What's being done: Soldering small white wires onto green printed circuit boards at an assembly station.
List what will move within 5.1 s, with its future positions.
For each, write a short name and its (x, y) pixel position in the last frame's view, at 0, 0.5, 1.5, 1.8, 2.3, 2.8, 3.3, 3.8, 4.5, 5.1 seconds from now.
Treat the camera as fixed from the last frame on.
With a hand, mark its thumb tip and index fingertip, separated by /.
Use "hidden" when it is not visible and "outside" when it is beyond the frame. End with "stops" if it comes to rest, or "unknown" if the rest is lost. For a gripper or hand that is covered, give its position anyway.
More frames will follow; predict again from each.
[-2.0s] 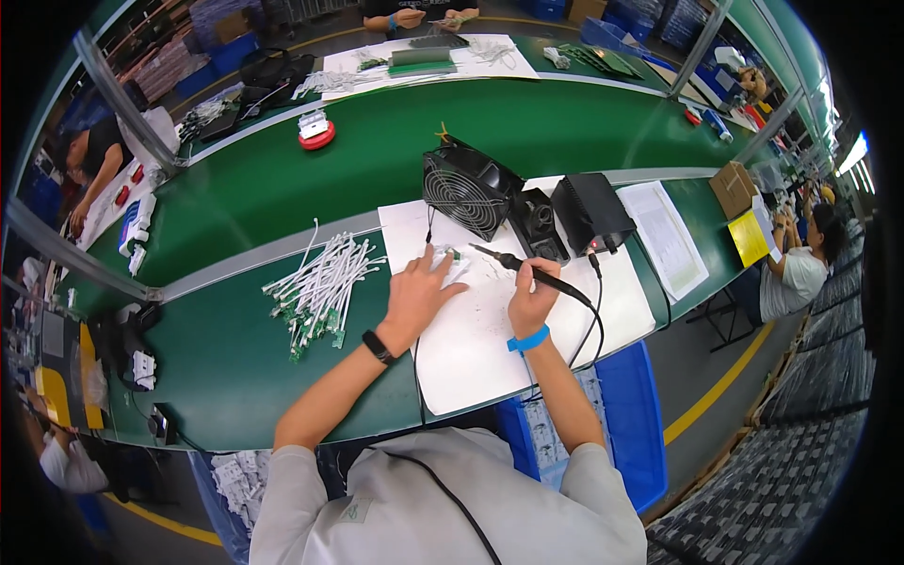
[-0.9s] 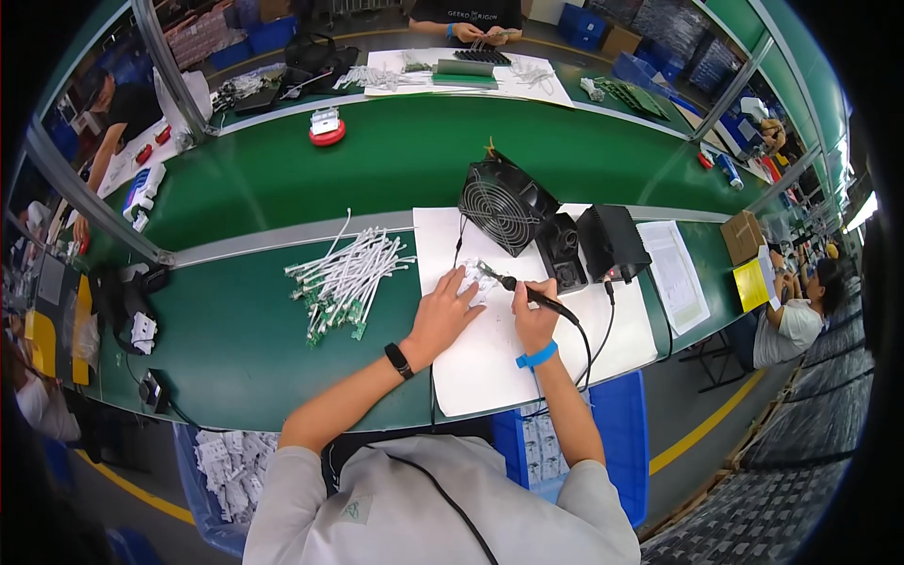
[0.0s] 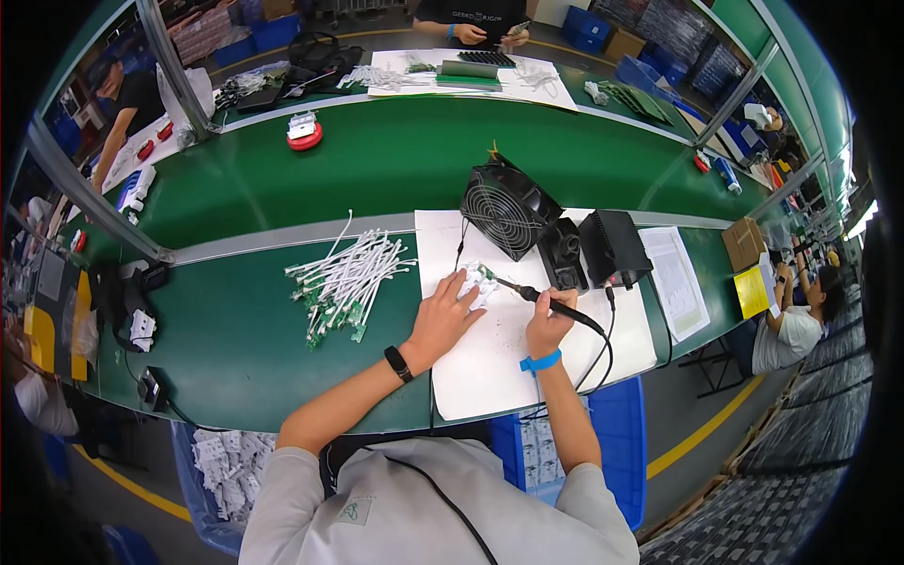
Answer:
black soldering iron: (545, 299) (542, 300) (577, 298) (599, 292) (591, 255) (598, 259) (595, 258) stops
white plastic module with wired green board: (479, 285) (481, 285) (501, 279) (479, 281) (472, 282) (462, 280) stops
right hand: (539, 290)/(547, 296) (534, 290)/(543, 296) (577, 285)/(576, 295) (610, 286)/(609, 292) (578, 243)/(584, 248) (585, 241)/(580, 243) (580, 240)/(576, 245) (562, 259)/(574, 253) (566, 275)/(568, 296) (574, 274)/(575, 298)

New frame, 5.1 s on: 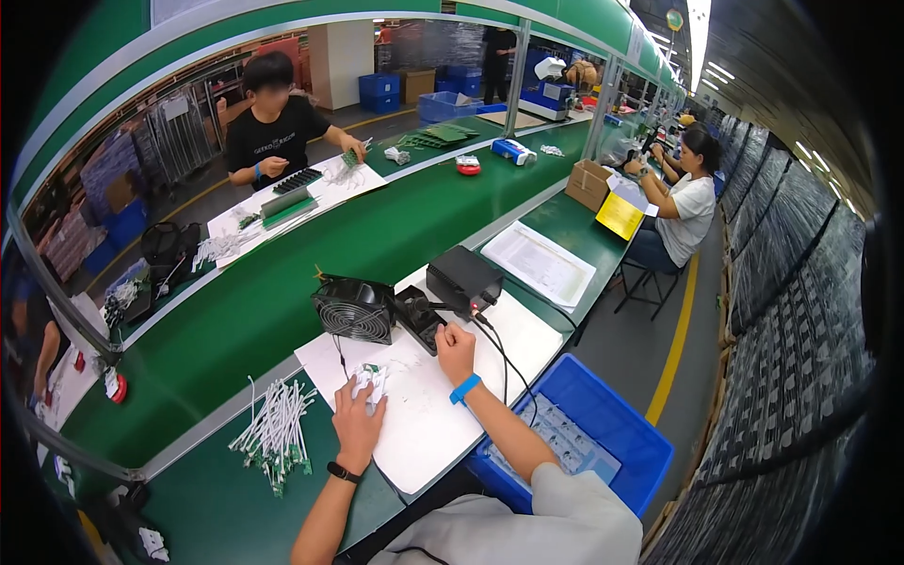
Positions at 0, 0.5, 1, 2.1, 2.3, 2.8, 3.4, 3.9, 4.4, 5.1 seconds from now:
white plastic module with wired green board: (370, 383) (335, 388) (190, 395) (155, 386) stops
white plastic module: (153, 544) (153, 544) (153, 544) (153, 544) (153, 544) (153, 544) (153, 544) (149, 537) (126, 509) (247, 493)
white wire with small green board: hidden hidden hidden hidden hidden (235, 433) (243, 411) (233, 417) (232, 408) (257, 453)
left hand: (382, 400)/(370, 387) (331, 406)/(309, 384) (193, 409)/(158, 404) (193, 431)/(168, 412) (214, 481)/(188, 459) (228, 496)/(206, 482) (231, 484)/(208, 477) (163, 531)/(136, 531) (134, 496)/(119, 498) (258, 469)/(256, 469)
right hand: (438, 325)/(451, 342) (447, 319)/(459, 337) (451, 313)/(466, 333) (252, 457)/(235, 435) (249, 458)/(236, 443) (244, 439)/(241, 431) (228, 413)/(212, 399) (234, 417)/(204, 401) (234, 411)/(211, 392) (252, 462)/(252, 456)

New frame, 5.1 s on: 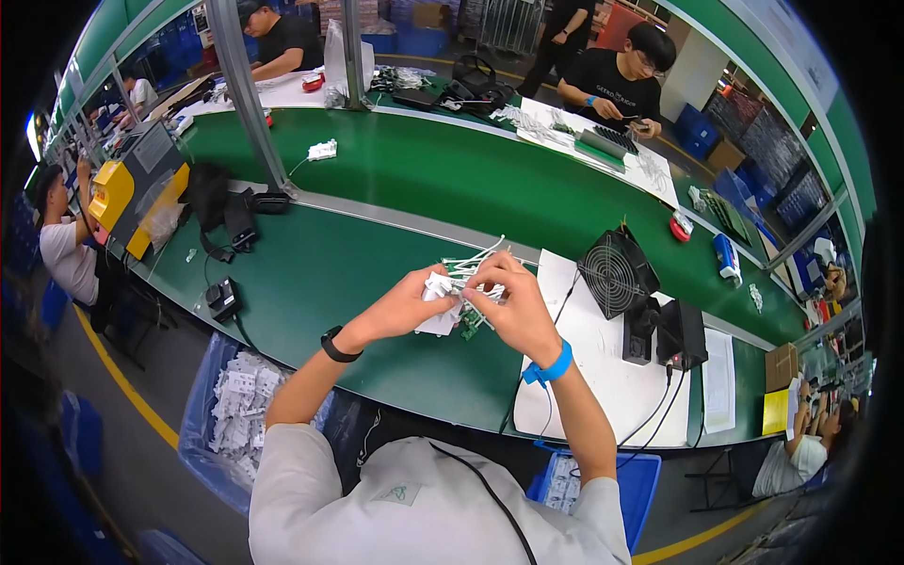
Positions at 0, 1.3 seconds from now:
white plastic module: (439, 304) (534, 330)
white wire with small green board: (476, 287) (500, 361)
left hand: (458, 297)/(451, 294) (544, 323)/(538, 305)
right hand: (469, 289)/(472, 285) (644, 331)/(654, 336)

